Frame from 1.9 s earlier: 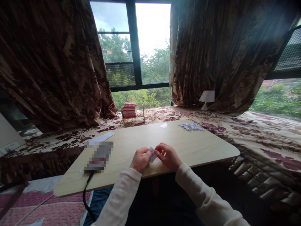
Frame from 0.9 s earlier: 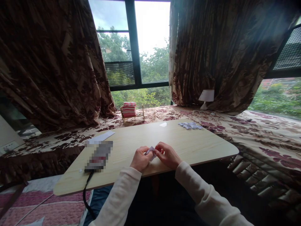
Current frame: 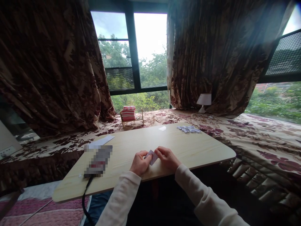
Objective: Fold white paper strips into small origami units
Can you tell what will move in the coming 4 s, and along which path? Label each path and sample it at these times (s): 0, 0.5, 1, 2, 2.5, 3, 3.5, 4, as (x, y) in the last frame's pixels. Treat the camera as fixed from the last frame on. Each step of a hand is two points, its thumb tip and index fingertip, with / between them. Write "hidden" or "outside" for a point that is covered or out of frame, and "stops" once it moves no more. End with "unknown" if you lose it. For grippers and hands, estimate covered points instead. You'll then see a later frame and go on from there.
right hand: (156, 150)/(156, 156) (155, 155)/(155, 156) (156, 153)/(155, 155) (156, 155)/(155, 156) stops

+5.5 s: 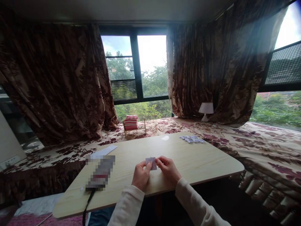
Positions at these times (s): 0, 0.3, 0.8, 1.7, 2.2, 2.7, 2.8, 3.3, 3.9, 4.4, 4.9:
left hand: (152, 161)/(155, 163) (153, 162)/(155, 161) (153, 164)/(156, 163) (156, 165)/(156, 171) (154, 162)/(155, 164) (152, 161)/(153, 162) (152, 161)/(153, 162) (153, 162)/(153, 164) (151, 161)/(152, 164) (152, 162)/(154, 164) (152, 162)/(155, 163)
right hand: (155, 159)/(156, 165) (154, 160)/(155, 166) (153, 163)/(156, 169) (155, 160)/(156, 167) (153, 162)/(156, 168) (155, 160)/(158, 168) (155, 160)/(157, 168) (156, 159)/(157, 164) (154, 161)/(153, 165) (155, 163)/(153, 159) (156, 163)/(152, 160)

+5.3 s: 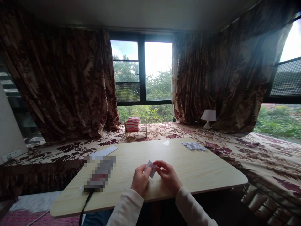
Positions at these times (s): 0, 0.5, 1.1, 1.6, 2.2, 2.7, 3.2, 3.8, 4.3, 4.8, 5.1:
left hand: (153, 165)/(155, 169) (153, 166)/(155, 170) (153, 167)/(154, 172) (152, 167)/(153, 173) (104, 170)/(108, 170) (147, 162)/(149, 162) (152, 165)/(154, 170) (154, 169)/(156, 173) stops
right hand: (155, 167)/(153, 165) (155, 167)/(154, 166) (156, 169)/(152, 168) (156, 170)/(153, 169) stops

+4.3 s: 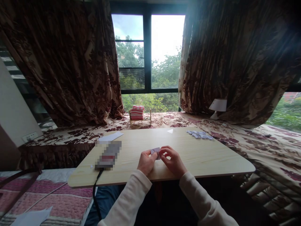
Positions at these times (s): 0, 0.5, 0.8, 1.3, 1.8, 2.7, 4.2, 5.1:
left hand: (158, 152)/(161, 154) (159, 153)/(161, 156) (160, 153)/(161, 156) (159, 153)/(161, 154) (159, 152)/(160, 154) (162, 154)/(160, 158) (158, 152)/(159, 156) (158, 156)/(160, 160)

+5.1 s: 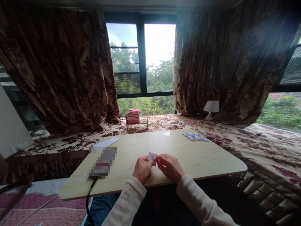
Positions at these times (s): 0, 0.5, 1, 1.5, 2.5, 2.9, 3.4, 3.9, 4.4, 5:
left hand: (154, 160)/(155, 164) (155, 161)/(157, 165) (155, 159)/(155, 165) (153, 156)/(155, 161) (153, 156)/(155, 157) (153, 156)/(154, 155) (156, 158)/(157, 159) (156, 158)/(157, 163) stops
right hand: (159, 161)/(156, 163) (161, 161)/(157, 163) (160, 160)/(156, 163) (159, 155)/(156, 155) (155, 155)/(156, 160) (156, 155)/(157, 161) (156, 154)/(155, 157) (155, 155)/(155, 159) stops

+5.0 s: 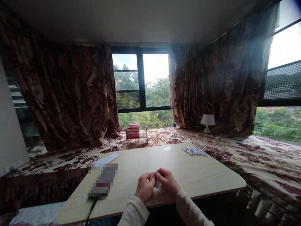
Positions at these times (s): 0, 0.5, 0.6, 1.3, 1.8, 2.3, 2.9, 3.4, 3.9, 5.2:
small folded white paper unit: (154, 179) (155, 179) (155, 180) (154, 180) (155, 179) (154, 179) (156, 178) (152, 173) (152, 175) (154, 177)
left hand: (157, 175)/(157, 183) (157, 176)/(156, 183) (158, 176)/(156, 183) (158, 176)/(156, 183) (157, 176)/(157, 182) (157, 175)/(157, 180) (157, 174)/(157, 179) (152, 171)/(155, 174) (156, 174)/(157, 173) (156, 173)/(156, 172)

